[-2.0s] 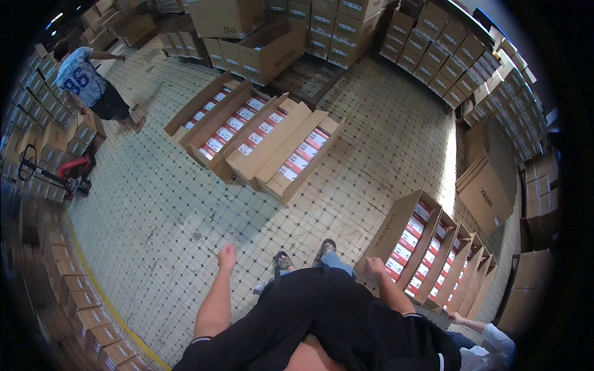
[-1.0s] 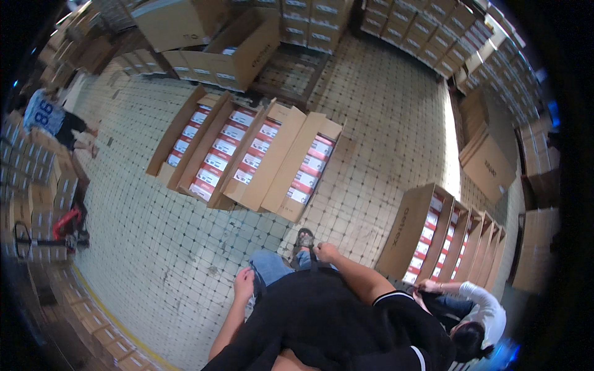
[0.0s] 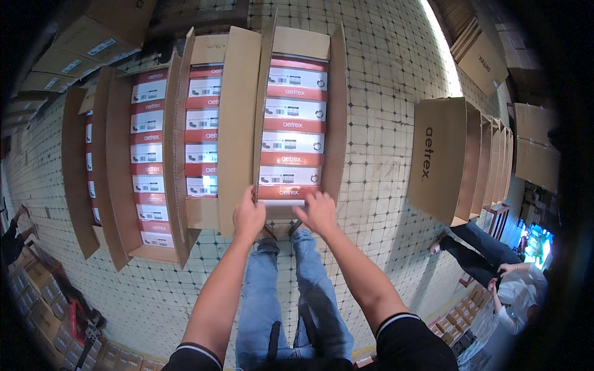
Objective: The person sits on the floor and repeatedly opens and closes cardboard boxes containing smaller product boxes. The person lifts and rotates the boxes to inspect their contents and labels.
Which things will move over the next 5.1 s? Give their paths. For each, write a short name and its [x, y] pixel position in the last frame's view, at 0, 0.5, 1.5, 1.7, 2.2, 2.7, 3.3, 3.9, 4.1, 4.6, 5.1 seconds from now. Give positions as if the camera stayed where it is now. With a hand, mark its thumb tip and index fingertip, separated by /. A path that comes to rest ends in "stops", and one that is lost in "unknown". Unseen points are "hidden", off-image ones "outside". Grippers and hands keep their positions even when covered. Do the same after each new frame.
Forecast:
open cardboard carton of shoe boxes: [295, 130] [295, 137] [295, 113] [294, 118] [291, 126] [320, 68] [308, 41] [306, 33] [307, 35] [306, 36] [304, 39]
left hand: [264, 201]/[254, 184] [263, 206]/[254, 196] [255, 216]/[249, 208] [254, 213]/[248, 205] [259, 215]/[251, 208] [269, 80]/[256, 80] outside outside outside stops
right hand: [298, 216]/[308, 204] [306, 178]/[307, 178] [327, 42]/[324, 47] [345, 175]/[352, 170] [321, 219]/[320, 217] [402, 99]/[391, 115] outside outside outside outside outside

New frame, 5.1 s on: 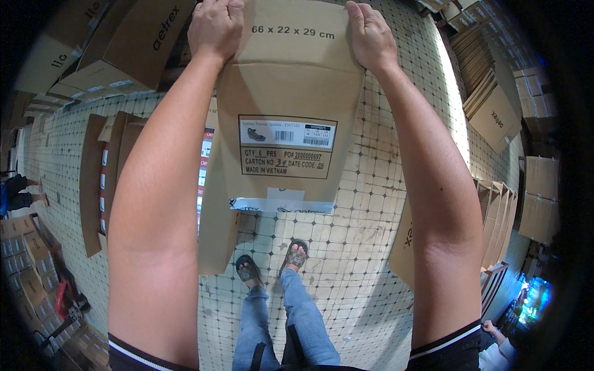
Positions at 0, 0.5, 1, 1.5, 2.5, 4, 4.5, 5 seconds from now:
open cardboard carton of shoe boxes: [289, 107] [289, 107] [291, 110] [288, 142] [280, 184] [279, 177] stops
left hand: outside [238, 0]/[238, 1] [240, 3]/[237, 4] [232, 178]/[228, 168] [234, 244]/[229, 241] [232, 247]/[227, 247] stops
right hand: [354, 5]/[355, 11] [353, 7]/[352, 9] [353, 13]/[352, 16] [326, 195]/[335, 187] [297, 257]/[300, 257] [294, 260]/[297, 257] stops

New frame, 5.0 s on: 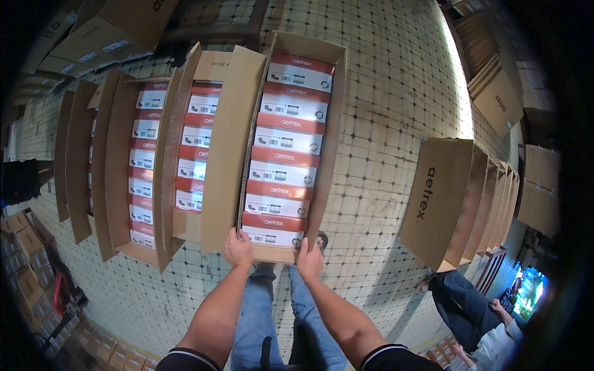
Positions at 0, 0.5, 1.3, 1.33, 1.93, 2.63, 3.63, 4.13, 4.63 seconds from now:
open cardboard carton of shoe boxes: [288, 153] [284, 156] [419, 209] stops
open cardboard carton of shoe boxes: [206, 148] [206, 148] [206, 148] [206, 148] [200, 166] [248, 199] [255, 199] [255, 186] [254, 195]
left hand: [242, 231]/[237, 230] [245, 213]/[238, 219] [338, 311]/[337, 307] [310, 300]/[309, 298] [188, 249]/[175, 238] [245, 283]/[243, 280] [233, 133]/[240, 135] [230, 92]/[235, 92] [251, 283]/[240, 274]
right hand: [307, 238]/[313, 235] [336, 174]/[341, 178] [414, 287]/[414, 291] [398, 286]/[397, 290] [223, 227]/[245, 216] [302, 267]/[309, 261] [270, 300]/[276, 298] [296, 282]/[307, 270] [300, 274]/[304, 266]

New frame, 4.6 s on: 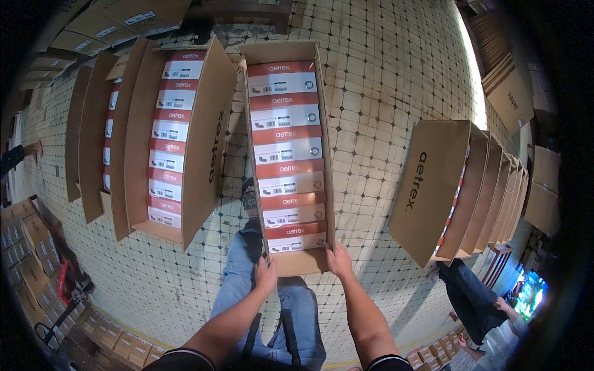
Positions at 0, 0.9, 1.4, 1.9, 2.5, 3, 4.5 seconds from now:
open cardboard carton of shoe boxes: [288, 160] [283, 183] [284, 131] [295, 86] [293, 91] [277, 154] [290, 186]
left hand: [275, 259]/[262, 251] [248, 273]/[248, 270] [199, 39]/[186, 51] outside outside [166, 185]/[187, 161] [259, 256]/[253, 253]
right hand: [327, 250]/[331, 241] [320, 277]/[324, 275] [385, 72]/[408, 48] outside outside [339, 223]/[363, 173] [326, 260]/[328, 250]

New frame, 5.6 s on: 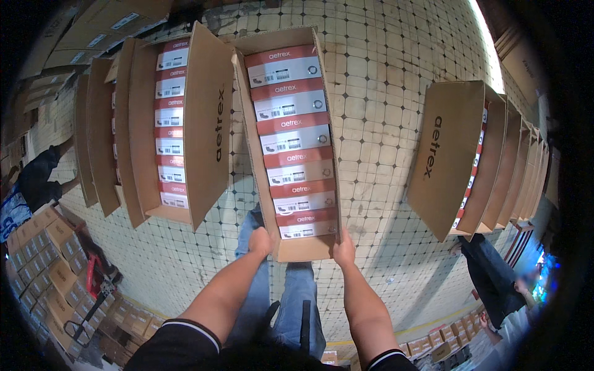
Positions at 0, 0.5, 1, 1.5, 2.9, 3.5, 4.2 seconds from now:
open cardboard carton of shoe boxes: [293, 147] [296, 146] [301, 151] [298, 148] [298, 170] [300, 173] [296, 150]
left hand: [276, 234]/[265, 236] [277, 193]/[267, 191] [276, 90]/[273, 75] [283, 142]/[278, 117] [271, 179]/[263, 183] [263, 180]/[256, 186] [266, 183]/[260, 191]
right hand: [338, 242]/[342, 225] [338, 251]/[345, 230] [340, 250]/[346, 234] [340, 249]/[346, 231] [331, 182]/[340, 170] [343, 182]/[344, 175] [335, 183]/[343, 181]

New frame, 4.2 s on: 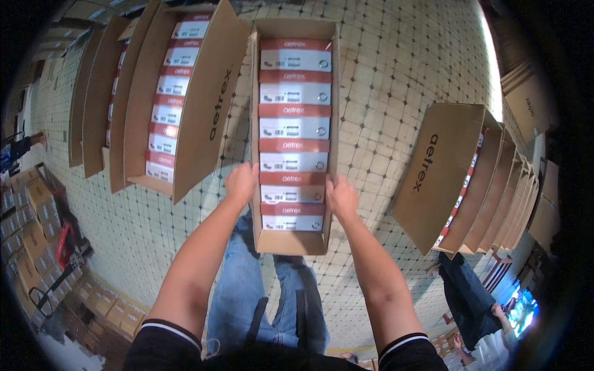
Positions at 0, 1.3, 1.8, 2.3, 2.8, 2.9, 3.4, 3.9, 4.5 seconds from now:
open cardboard carton of shoe boxes: [294, 137] [391, 181] stops
open cardboard carton of shoe boxes: [181, 100] [181, 100] [218, 95] [252, 126] [244, 132] [239, 124] [259, 84] [259, 69] [258, 71]
left hand: [258, 166]/[250, 174] [195, 238]/[196, 238] [142, 180]/[136, 176] [197, 221]/[194, 218] [188, 226]/[187, 221] [163, 217]/[168, 212] [88, 43]/[99, 37] [100, 3]/[109, 4] [97, 6]/[105, 6]
right hand: [328, 177]/[335, 177] [269, 273]/[275, 279] [197, 189]/[203, 194] [261, 232]/[267, 231] [248, 236]/[256, 239] [235, 227]/[245, 231] outside outside outside

